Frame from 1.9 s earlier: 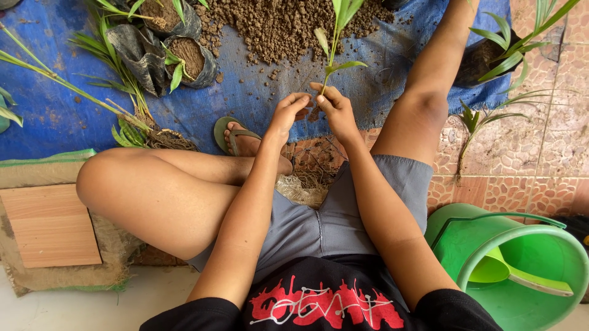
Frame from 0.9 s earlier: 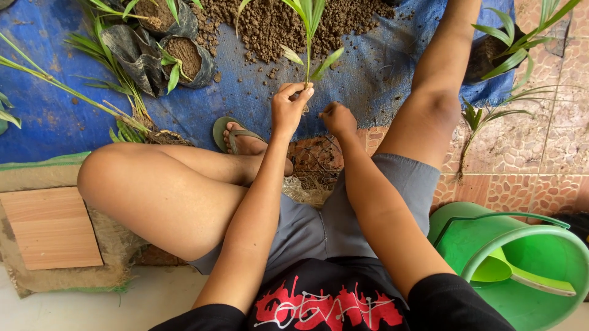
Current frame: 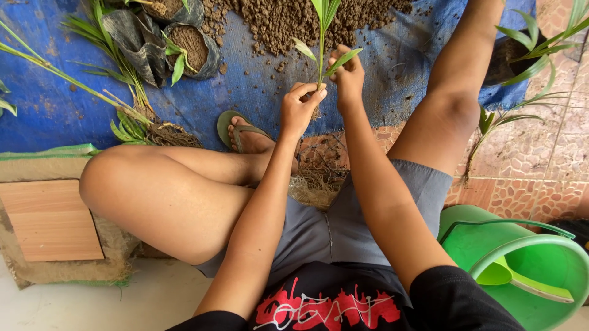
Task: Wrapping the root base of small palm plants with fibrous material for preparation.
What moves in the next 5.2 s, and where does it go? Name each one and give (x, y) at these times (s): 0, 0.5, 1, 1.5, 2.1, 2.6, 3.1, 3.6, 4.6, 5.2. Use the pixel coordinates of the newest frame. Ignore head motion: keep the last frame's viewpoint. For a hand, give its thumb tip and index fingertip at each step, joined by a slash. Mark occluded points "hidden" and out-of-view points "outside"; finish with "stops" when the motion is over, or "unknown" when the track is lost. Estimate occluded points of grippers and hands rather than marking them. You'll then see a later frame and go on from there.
small palm seedling: (321, 60) (301, 31) (298, 14) (285, 7) outside (316, 4) outside outside outside outside
left hand: (324, 93)/(324, 89) (321, 70)/(318, 59) (316, 49)/(310, 33) (303, 40)/(304, 27) (320, 61)/(324, 49) (311, 83)/(323, 75) (309, 83)/(316, 67) (307, 84)/(314, 76) (305, 74)/(320, 82) (307, 68)/(309, 80)
right hand: (332, 61)/(338, 47) (346, 87)/(343, 85) (337, 89)/(348, 74) (322, 90)/(322, 39) (332, 40)/(319, 36) (323, 34)/(310, 35) (324, 33)/(320, 33) (330, 30)/(326, 28) (335, 38)/(331, 33) (338, 30)/(325, 19)

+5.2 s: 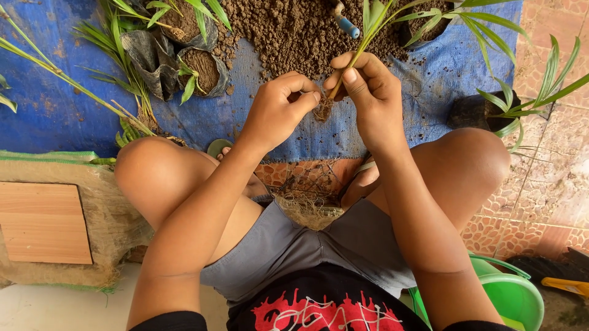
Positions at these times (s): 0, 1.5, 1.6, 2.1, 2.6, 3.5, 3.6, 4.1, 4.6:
small palm seedling: (360, 50) (348, 39) (349, 41) (328, 41) (326, 70) (322, 90) (332, 83) (339, 82) (346, 76)
left hand: (316, 97)/(316, 106) (319, 99)/(323, 87) (318, 97)/(324, 85) (307, 87)/(314, 76) (323, 121)/(316, 115) (308, 133)/(310, 125) (314, 139)/(316, 128) (322, 121)/(321, 111) (329, 102)/(329, 93)
right hand: (345, 72)/(335, 62) (337, 70)/(331, 59) (339, 69)/(332, 58) (320, 68)/(314, 56) (321, 89)/(320, 89) (317, 135)/(323, 130) (323, 132)/(329, 126) (330, 115)/(340, 111) (337, 106)/(349, 103)

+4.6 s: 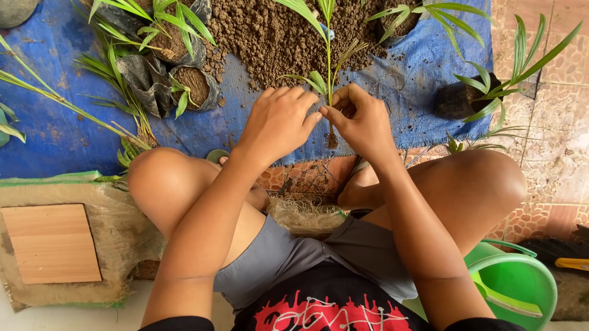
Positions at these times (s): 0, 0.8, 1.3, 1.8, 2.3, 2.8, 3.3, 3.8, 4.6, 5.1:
small palm seedling: (329, 83) (317, 79) (317, 83) (305, 93) (320, 86) (328, 79) (315, 82) (321, 80) (307, 76) (307, 76)
left hand: (315, 110)/(315, 101) (310, 89)/(302, 88) (267, 54)/(277, 57) (263, 47)/(268, 55) (261, 61)/(250, 41) (291, 70)/(265, 31) (304, 71)/(305, 82) (314, 98)/(319, 87) (305, 87)/(308, 86) (307, 89)/(308, 89)
right hand: (324, 112)/(335, 108) (315, 110)/(324, 104) (318, 112)/(328, 109) (320, 120)/(328, 117) (321, 115)/(331, 112) (323, 102)/(328, 97) (315, 108)/(317, 101) (318, 105)/(319, 97) (332, 92)/(321, 89) (338, 84)/(329, 102)

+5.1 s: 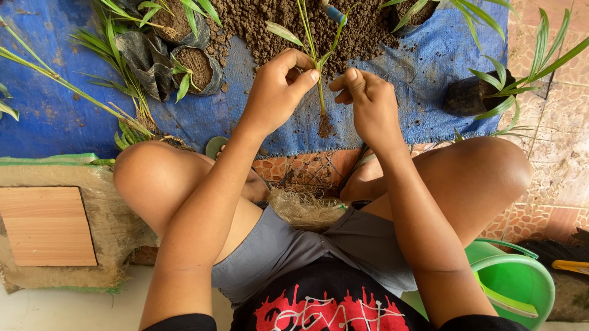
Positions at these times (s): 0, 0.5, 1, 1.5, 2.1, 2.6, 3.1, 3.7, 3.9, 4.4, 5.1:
small palm seedling: (316, 61) (314, 60) (314, 59) (314, 59) (313, 57) (322, 67) (347, 51) stops
left hand: (315, 75)/(316, 74) (313, 72)/(314, 72) (313, 73)/(314, 74) (312, 72)/(313, 73) (310, 70)/(312, 70) (312, 69)/(311, 74) (328, 95)/(330, 87) (329, 95)/(328, 95) (329, 92)/(329, 90) stops
right hand: (348, 70)/(336, 90) (347, 94)/(339, 56) (338, 82)/(341, 64) (360, 98)/(340, 83) (334, 98)/(340, 72) (319, 98)/(321, 88) (335, 81)/(337, 71) (334, 80)/(338, 64) (363, 59)/(337, 60) (364, 64)/(353, 50) (334, 77)/(333, 72)

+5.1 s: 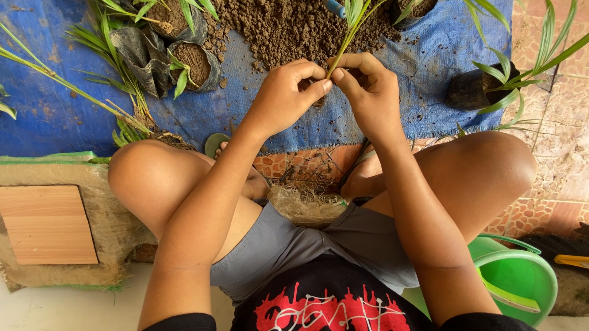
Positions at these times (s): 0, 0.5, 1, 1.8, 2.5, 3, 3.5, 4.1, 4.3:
small palm seedling: (344, 46) (343, 46) (340, 47) (320, 59) (321, 61) (327, 60) (324, 60) (329, 60) (329, 60)
left hand: (328, 86)/(327, 87) (329, 90)/(321, 91) (327, 90)/(331, 86) (307, 104)/(316, 103) (303, 113)/(315, 104) (303, 114)/(298, 116) (300, 106)/(297, 110) (303, 114)/(301, 114) (304, 119)/(299, 120)
right hand: (333, 73)/(332, 68) (334, 75)/(337, 74) (336, 75)/(339, 74) (318, 90)/(316, 91) (319, 93)/(318, 90) (321, 89)/(321, 88) stops

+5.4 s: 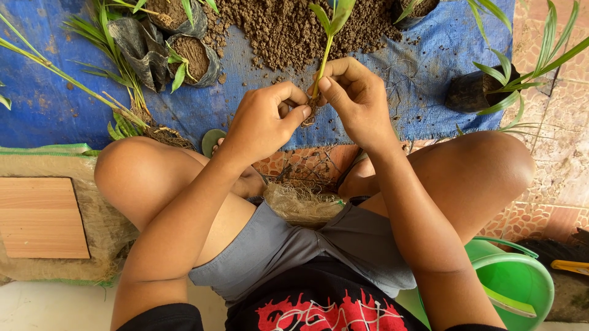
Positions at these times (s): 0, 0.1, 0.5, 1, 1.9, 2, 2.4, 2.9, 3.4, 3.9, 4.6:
small palm seedling: (327, 52) (326, 51) (328, 50) (327, 50) (325, 56) (326, 60) (325, 75) (314, 77) (312, 81) (314, 88) (312, 90)
left hand: (304, 112)/(305, 111) (304, 112)/(304, 112) (306, 110)/(307, 104) (297, 99)/(303, 88) (302, 103)/(293, 104) (300, 111)/(292, 112) (287, 136)/(276, 127) (312, 88)/(306, 76) (311, 82)/(310, 83) (305, 55)/(302, 63) (225, 1)/outside
right hand: (321, 82)/(320, 81) (320, 83)/(319, 80) (322, 81)/(320, 78) (320, 81)/(319, 78) (315, 83)/(314, 73) (321, 74)/(323, 73) (329, 68)/(328, 69) (309, 85)/(314, 92) (306, 93)/(315, 97) (312, 101)/(317, 100) (315, 101)/(315, 95)

